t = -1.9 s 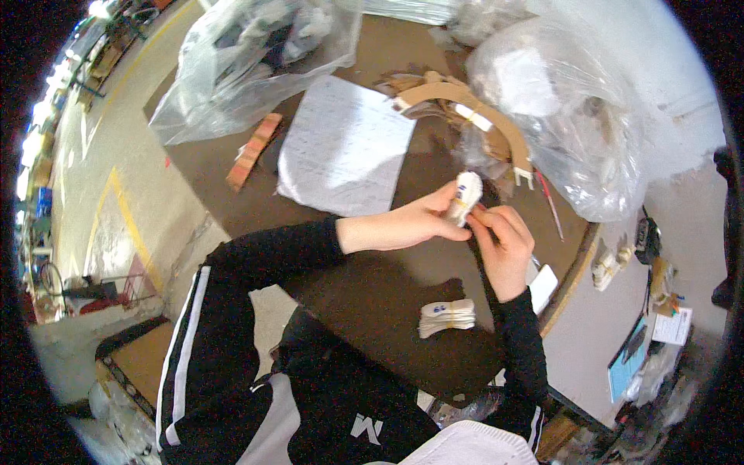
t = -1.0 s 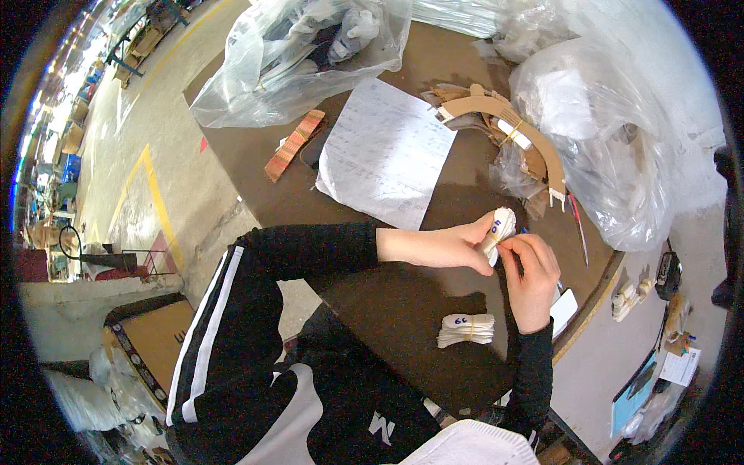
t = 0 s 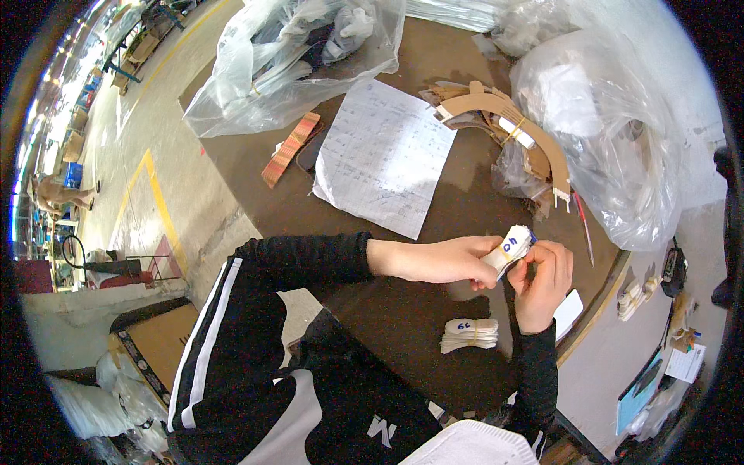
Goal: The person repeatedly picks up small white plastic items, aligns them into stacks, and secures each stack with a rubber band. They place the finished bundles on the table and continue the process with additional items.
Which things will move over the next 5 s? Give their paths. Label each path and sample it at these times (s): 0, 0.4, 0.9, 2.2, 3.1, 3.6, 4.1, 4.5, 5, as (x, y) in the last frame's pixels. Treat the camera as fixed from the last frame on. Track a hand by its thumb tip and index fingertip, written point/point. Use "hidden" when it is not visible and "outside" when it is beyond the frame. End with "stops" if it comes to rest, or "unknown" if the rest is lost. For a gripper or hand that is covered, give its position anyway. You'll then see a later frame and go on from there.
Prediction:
rubber-banded bundle of white plastic pieces: (507, 252) (506, 248) (500, 238) (501, 227) (507, 230) (507, 225) (510, 232) (514, 223) (532, 228)
left hand: (495, 287)/(504, 274) (509, 275)/(510, 270) (497, 274)/(509, 239) (483, 252)/(507, 195) (486, 251)/(509, 219) (491, 241)/(514, 211) (484, 250)/(510, 222) (486, 246)/(516, 218) (508, 246)/(531, 216)
right hand: (516, 260)/(530, 255) (514, 259)/(526, 251) (538, 249)/(545, 244) (496, 247)/(505, 239) (513, 239)/(517, 238) (511, 237)/(511, 239) (516, 235)/(527, 235) (528, 230)/(532, 218) (538, 233)/(533, 231)

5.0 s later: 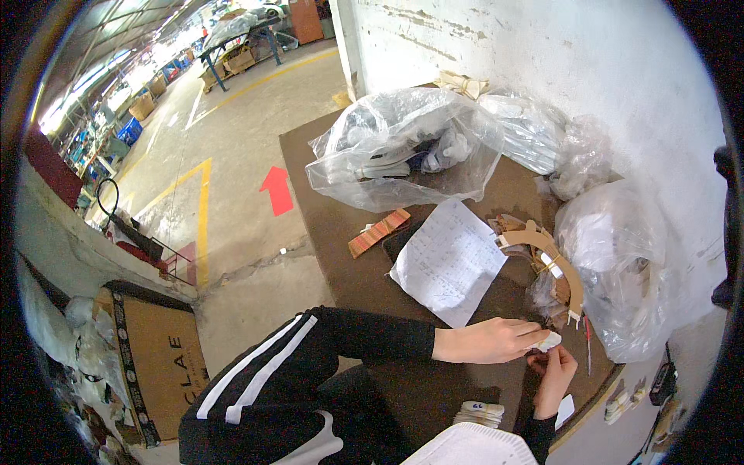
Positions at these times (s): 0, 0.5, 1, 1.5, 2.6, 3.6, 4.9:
rubber-banded bundle of white plastic pieces: (546, 341) (537, 323) (535, 324) (538, 360) (523, 346) (521, 335) (523, 341)
left hand: (525, 352)/(548, 330) (533, 336)/(538, 315) (528, 337)/(536, 316) (529, 365)/(534, 359) (510, 359)/(524, 339) (512, 337)/(524, 324) (507, 359)/(532, 329)
right hand: (550, 347)/(545, 344) (546, 352)/(546, 345) (545, 359)/(541, 362) (582, 367)/(574, 386) (548, 348)/(544, 352) (537, 351)/(539, 354) (514, 365)/(520, 361)

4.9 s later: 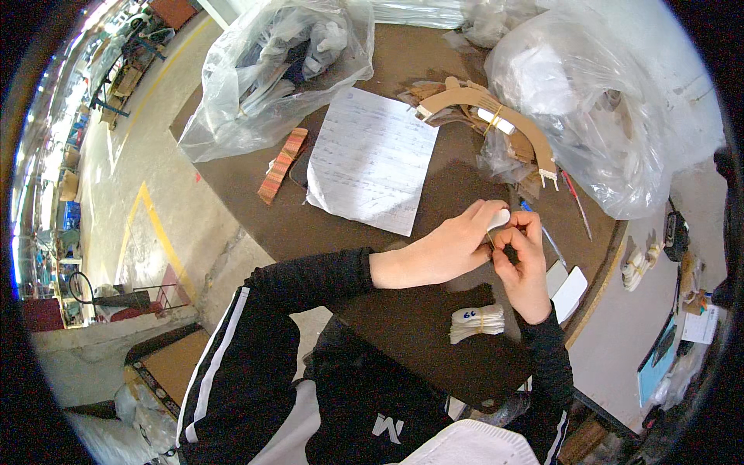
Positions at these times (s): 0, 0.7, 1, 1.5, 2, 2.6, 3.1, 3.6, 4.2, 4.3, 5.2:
rubber-banded bundle of white plastic pieces: (495, 222) (483, 196) (492, 215) (499, 227) (495, 210) (493, 223) (488, 208) (472, 192) stops
loose stack of white plastic pieces: hidden hidden hidden hidden hidden (506, 236) (549, 215) (544, 221) (495, 234) (495, 246) (492, 230)
left hand: (486, 248)/(502, 205) (486, 228)/(484, 206) (490, 245)/(498, 200) (491, 247)/(504, 210) (495, 231)/(504, 198) (491, 237)/(505, 208) (476, 227)/(494, 200) (487, 215)/(494, 169) (498, 226)/(511, 227) (500, 242)/(510, 244) (497, 242)/(509, 234)
right hand: (497, 254)/(501, 248) (593, 241)/(582, 250) (521, 235)/(523, 228) (513, 244)/(504, 249) (533, 223)/(523, 217) (514, 230)/(510, 217) (566, 214)/(564, 201) (553, 227)/(560, 211) (482, 265)/(515, 220) (475, 273)/(504, 206) (514, 239)/(527, 199)

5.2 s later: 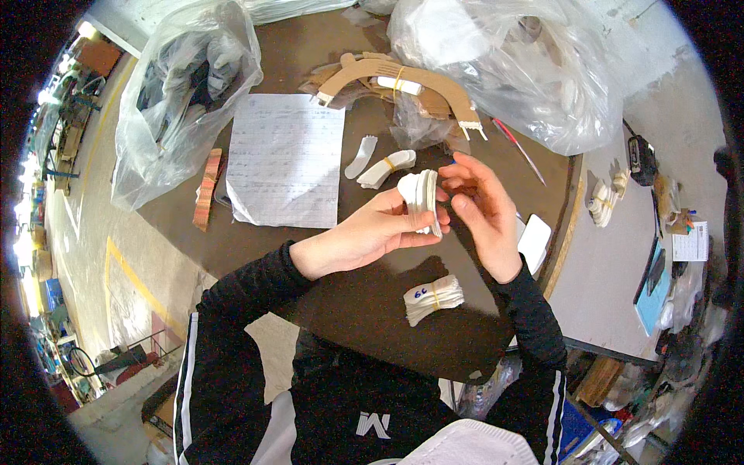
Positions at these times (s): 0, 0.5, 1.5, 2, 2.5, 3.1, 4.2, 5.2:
loose stack of white plastic pieces: (423, 200) (423, 198) (426, 204) (426, 204) (427, 204) (427, 207) (427, 211) (431, 215)
left hand: (429, 212)/(444, 199) (432, 219)/(435, 198) (433, 221)/(438, 206) (434, 222)/(437, 207) (435, 222)/(438, 205) (436, 225)/(438, 209) (439, 235)/(438, 222) (423, 210)/(443, 202)
right hand: (448, 204)/(454, 158) (442, 209)/(446, 193) (443, 204)/(443, 197) (440, 204)/(445, 194) (444, 200)/(448, 186) (445, 202)/(445, 196) (443, 204)/(446, 192) (453, 201)/(449, 186)

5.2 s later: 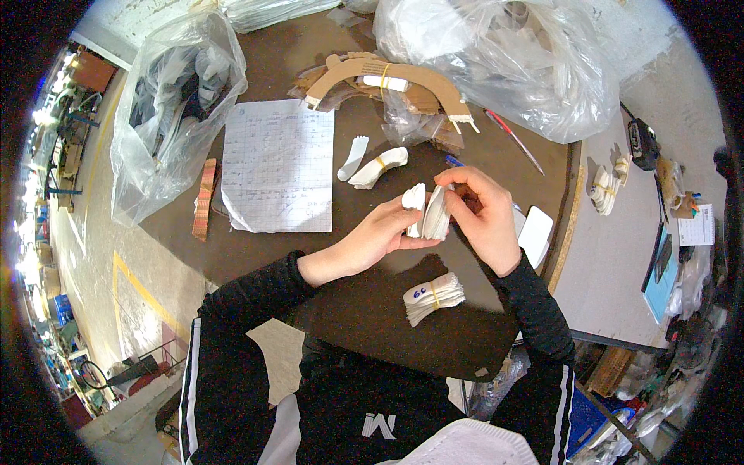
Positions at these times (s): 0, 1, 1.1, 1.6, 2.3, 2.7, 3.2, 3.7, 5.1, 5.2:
loose stack of white plastic pieces: (428, 213) (430, 215) (430, 212) (429, 212) (427, 211) (426, 216) (348, 151) (380, 185) (414, 193) (413, 193)
single white plastic piece marked 40: (353, 158) (353, 158) (353, 158) (353, 158) (353, 158) (353, 158) (362, 150) (398, 203) (416, 206) (416, 206)
left hand: (419, 208)/(440, 199) (428, 218)/(441, 210) (428, 217)/(441, 209) (429, 216)/(437, 210) (431, 223)/(438, 208) (437, 241)/(440, 219) (353, 168)/(344, 160) (398, 202)/(395, 204) (410, 183)/(446, 177) (412, 187)/(444, 174)
right hand: (449, 197)/(444, 182) (443, 203)/(444, 189) (445, 202)/(443, 188) (439, 200)/(444, 188) (440, 205)/(438, 192) (420, 230)/(425, 199) (441, 206)/(437, 183) (433, 210)/(427, 181) (427, 215)/(420, 196) (421, 218)/(415, 193)

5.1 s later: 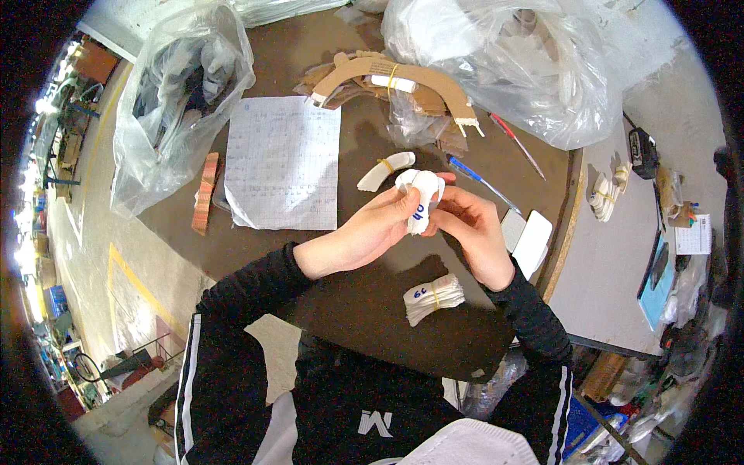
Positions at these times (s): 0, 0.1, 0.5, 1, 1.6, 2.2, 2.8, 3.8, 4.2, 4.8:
rubber-banded bundle of white plastic pieces: (385, 169) (385, 169) (385, 169) (385, 169) (385, 169) (385, 169) (385, 169) (392, 159) (429, 197) (420, 180)
loose stack of white plastic pieces: (418, 194) (417, 194) (433, 191) (405, 190) (410, 221) (418, 237) (430, 210) (423, 208) stops
single white plastic piece marked 40: (420, 207) (419, 207) (434, 199) hidden hidden hidden hidden (424, 206) stops
left hand: (415, 184)/(449, 179) (417, 188)/(447, 176) (435, 217)/(440, 194) (410, 191)/(426, 181) (419, 217)/(435, 228) (419, 221)/(440, 231) (421, 233)/(424, 200) (383, 175)/(391, 165) (427, 225)/(431, 210) (406, 201)/(407, 172)
right hand: (429, 216)/(423, 197) (424, 219)/(418, 194) (431, 216)/(436, 179) (411, 244)/(418, 180) (405, 260)/(407, 186) (407, 257)/(414, 209) (430, 215)/(426, 196) (450, 193)/(451, 177) (437, 219)/(438, 202) (436, 235)/(444, 228)

